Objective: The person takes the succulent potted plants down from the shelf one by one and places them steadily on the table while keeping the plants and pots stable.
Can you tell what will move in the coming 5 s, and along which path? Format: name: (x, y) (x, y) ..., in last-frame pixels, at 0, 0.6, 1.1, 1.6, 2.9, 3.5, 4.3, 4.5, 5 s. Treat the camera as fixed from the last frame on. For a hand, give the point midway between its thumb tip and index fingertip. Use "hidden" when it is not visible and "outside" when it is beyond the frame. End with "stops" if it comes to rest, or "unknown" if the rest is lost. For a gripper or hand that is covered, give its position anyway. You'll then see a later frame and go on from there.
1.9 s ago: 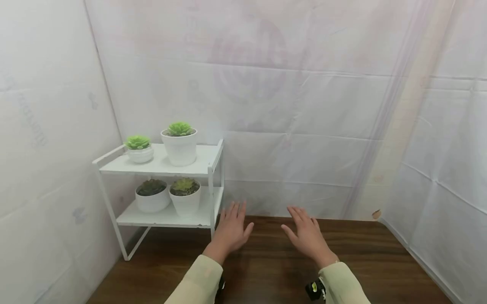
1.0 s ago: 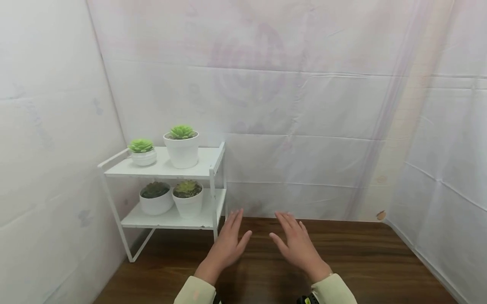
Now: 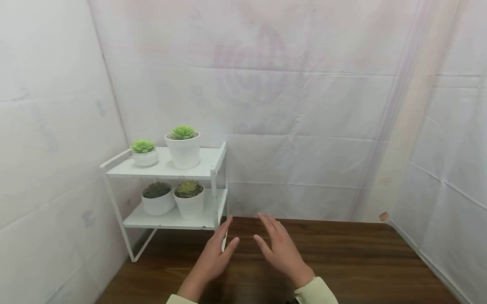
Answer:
left hand: (229, 227) (215, 226) (197, 224) (183, 222) (122, 207) (104, 209) (110, 216) stops
right hand: (250, 226) (241, 223) (233, 221) (227, 220) (211, 216) (206, 216) (207, 221) stops

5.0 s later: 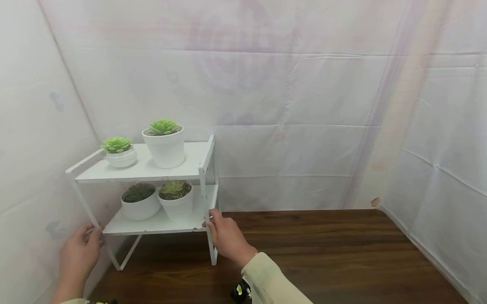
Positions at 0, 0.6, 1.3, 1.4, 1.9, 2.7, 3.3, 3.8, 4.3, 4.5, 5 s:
white two-tier metal shelf: (147, 178) (145, 177) (144, 177) (145, 178) (145, 178) (149, 177) (151, 176) (153, 176) (156, 176) stops
left hand: (87, 224) (90, 227) (90, 229) (91, 229) (92, 228) (93, 229) (94, 230) (95, 231) (103, 226) (106, 225) (108, 226)

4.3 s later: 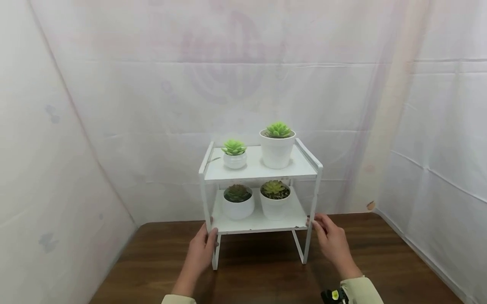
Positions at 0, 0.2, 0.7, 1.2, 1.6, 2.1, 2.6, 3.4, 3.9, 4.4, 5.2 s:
right hand: (307, 221) (307, 222) (307, 221) (306, 222) (308, 220) (291, 213) (283, 210) (279, 202) (277, 198) (275, 197) (272, 195)

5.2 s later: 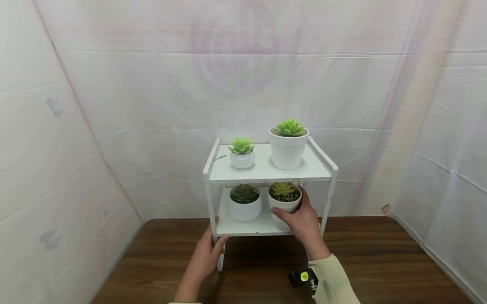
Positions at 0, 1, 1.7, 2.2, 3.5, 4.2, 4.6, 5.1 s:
yellow-green succulent in tapered white pot: (285, 201) (285, 201) (288, 204) (288, 206) (289, 215) (292, 222) (296, 226) (302, 231)
right hand: (280, 197) (282, 199) (283, 202) (284, 204) (285, 211) (287, 219) (290, 224) (296, 229)

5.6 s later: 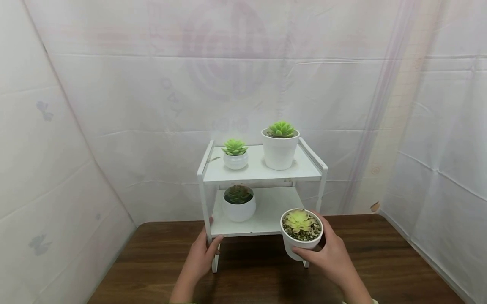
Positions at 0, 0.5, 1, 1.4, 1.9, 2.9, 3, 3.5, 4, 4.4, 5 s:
yellow-green succulent in tapered white pot: (301, 232) (307, 235) (315, 234) (324, 233) (330, 232) (338, 230) (339, 230) (339, 228) stops
right hand: (296, 231) (302, 233) (310, 232) (319, 231) (325, 229) (336, 227) (336, 226) stops

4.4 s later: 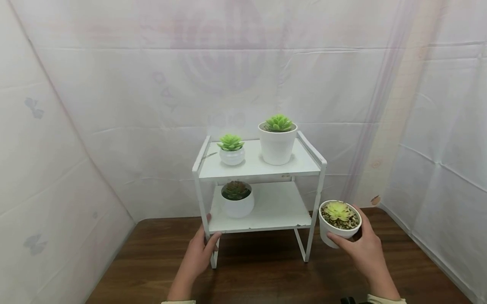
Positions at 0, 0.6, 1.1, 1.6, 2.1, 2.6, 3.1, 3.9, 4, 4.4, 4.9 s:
yellow-green succulent in tapered white pot: (339, 223) (336, 223) (335, 224) (334, 224) (332, 226) (330, 229) (328, 231) (327, 235) stops
right hand: (337, 218) (334, 218) (333, 220) (330, 221) (328, 222) (326, 226) (325, 230) (322, 234) stops

